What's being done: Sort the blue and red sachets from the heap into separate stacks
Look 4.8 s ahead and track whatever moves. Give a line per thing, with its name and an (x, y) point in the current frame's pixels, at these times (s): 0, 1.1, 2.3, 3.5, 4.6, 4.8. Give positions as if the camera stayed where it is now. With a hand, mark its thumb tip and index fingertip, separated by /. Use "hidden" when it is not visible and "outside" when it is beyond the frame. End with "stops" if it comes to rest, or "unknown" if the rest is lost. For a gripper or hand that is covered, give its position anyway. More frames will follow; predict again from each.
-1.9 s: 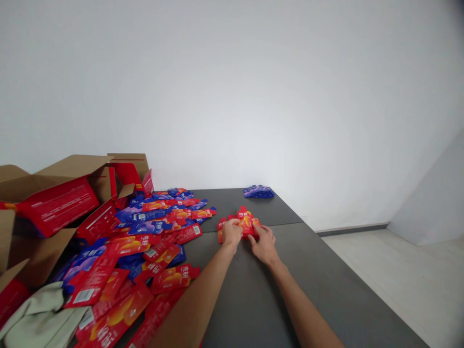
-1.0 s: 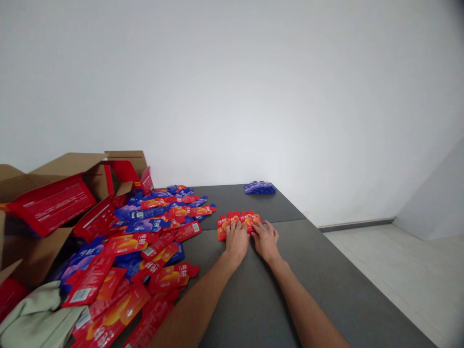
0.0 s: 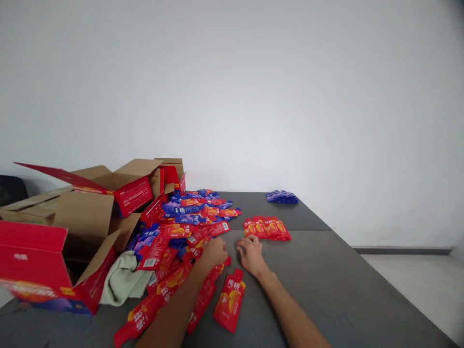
red sachet: (218, 265) (234, 256) (233, 235) (263, 221) (265, 225) (264, 225)
left hand: (223, 255)/(226, 252) (238, 248)/(229, 252) (237, 252)/(238, 251) (264, 235)/(262, 225) (265, 237)/(261, 231) (260, 238)/(257, 231)
right hand: (241, 249)/(237, 248) (246, 237)/(247, 248) (237, 246)/(239, 253) (270, 234)/(270, 228) stops

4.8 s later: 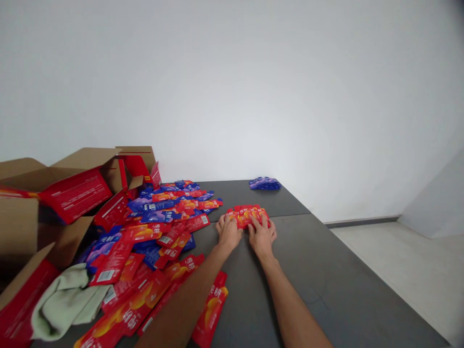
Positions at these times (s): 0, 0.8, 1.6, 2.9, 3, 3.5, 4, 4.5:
red sachet: (183, 269) (194, 259) (208, 248) (219, 222) (224, 216) (235, 214) (236, 216) (238, 217)
left hand: (240, 229)/(237, 222) (198, 263)/(203, 253) (208, 244)/(209, 244) (215, 237)/(213, 229) (221, 231)/(219, 224) (235, 228)/(235, 222) (236, 228)/(234, 224) (224, 231)/(221, 225)
right hand: (252, 226)/(252, 218) (208, 262)/(204, 250) (218, 237)/(222, 244) (225, 233)/(229, 223) (230, 231)/(234, 221) (245, 226)/(244, 219) (246, 227)/(246, 220) (233, 232)/(231, 223)

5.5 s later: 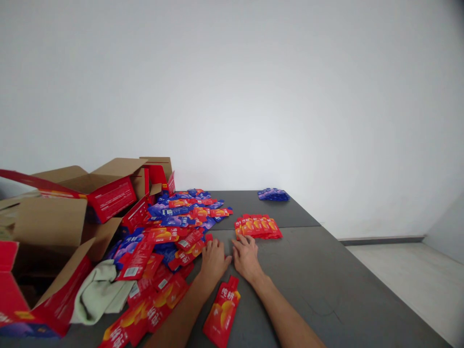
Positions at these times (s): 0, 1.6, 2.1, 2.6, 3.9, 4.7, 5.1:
red sachet: (209, 242) (229, 231) (262, 219) (267, 220) (266, 224) stops
red sachet: (223, 311) (223, 311) (223, 311) (223, 311) (223, 311) (234, 288) (234, 281)
left hand: (228, 254)/(223, 247) (229, 245)/(227, 235) (261, 233)/(258, 223) (268, 232)/(262, 222) (237, 259)/(234, 248) (225, 259)/(225, 257) (223, 252)/(225, 255)
right hand: (236, 248)/(231, 242) (237, 244)/(237, 232) (269, 232)/(269, 223) (275, 232)/(275, 224) (249, 243)/(247, 238) (234, 268)/(230, 258) (229, 259)/(228, 262)

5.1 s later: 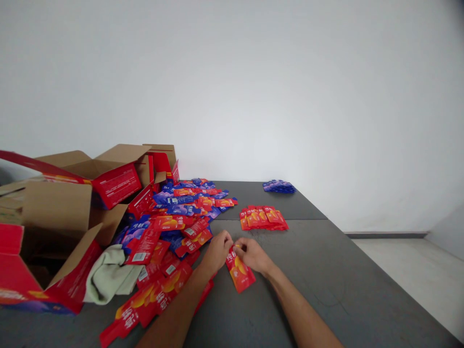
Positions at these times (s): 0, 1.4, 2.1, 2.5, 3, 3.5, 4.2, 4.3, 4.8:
red sachet: (239, 269) (229, 244) (246, 243) (252, 215) (268, 208) (267, 212) stops
left hand: (230, 242)/(232, 245) (220, 227)/(222, 238) (241, 243)/(239, 249) (251, 219)/(251, 222) (267, 222)/(264, 214) (264, 222)/(263, 215) (242, 229)/(241, 220) (237, 231)/(235, 221) (212, 235)/(208, 224)
right hand: (237, 249)/(235, 251) (236, 233)/(236, 246) (255, 224)/(253, 234) (261, 224)/(261, 218) (276, 223)/(274, 213) (277, 225)/(273, 216) (260, 227)/(254, 217) (256, 229)/(250, 218) (237, 243)/(228, 232)

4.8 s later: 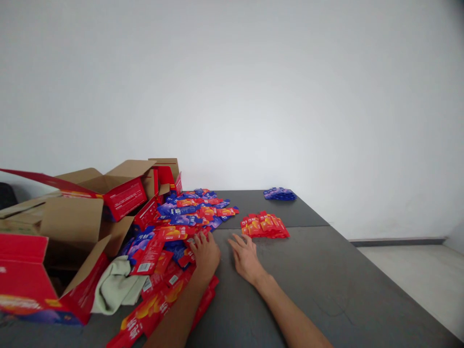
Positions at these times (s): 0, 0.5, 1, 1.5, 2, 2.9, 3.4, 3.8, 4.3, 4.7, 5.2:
red sachet: (199, 235) (215, 241) (221, 235) (237, 251) (237, 253) (239, 237) (253, 219) (257, 219) stops
red sachet: (197, 252) (197, 252) (197, 252) (197, 252) (197, 252) (197, 252) (197, 252) (197, 252) (197, 252) (197, 252) (211, 251)
left hand: (213, 244)/(209, 233) (220, 248)/(214, 240) (218, 237)/(221, 244) (238, 259)/(240, 257) (238, 262)/(241, 260) (238, 244)/(236, 247) (256, 230)/(254, 224) (256, 231)/(254, 223) (258, 232)/(254, 227) (246, 238)/(245, 231) (222, 253)/(218, 244)
right hand: (237, 251)/(228, 241) (237, 253)/(228, 244) (234, 247)/(232, 238) (247, 235)/(244, 242) (247, 234)/(248, 246) (252, 232)/(251, 231) (262, 231)/(261, 225) (265, 232)/(264, 221) (263, 234)/(264, 222) (257, 236)/(255, 226) (243, 245)/(238, 240)

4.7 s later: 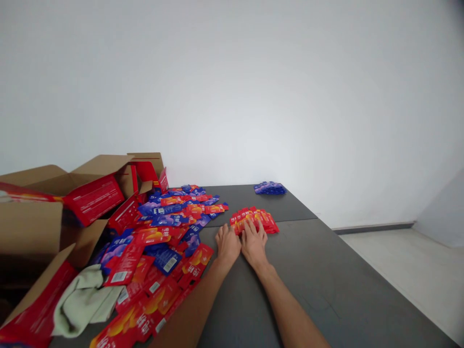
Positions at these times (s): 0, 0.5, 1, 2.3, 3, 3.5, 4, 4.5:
red sachet: (195, 265) (202, 259) (208, 253) (213, 263) (229, 236) (252, 213) (253, 214) (254, 217)
left hand: (235, 236)/(234, 228) (209, 254)/(205, 245) (219, 258)/(223, 236) (219, 241)/(219, 248) (227, 248)/(227, 240) (254, 227)/(252, 218) (254, 226)/(251, 218) (254, 236)/(248, 216)
right hand: (246, 233)/(244, 223) (231, 244)/(226, 239) (224, 256)/(221, 243) (223, 242)/(225, 249) (241, 230)/(244, 228) (260, 225)/(257, 218) (261, 226)/(258, 218) (257, 233)/(263, 216)

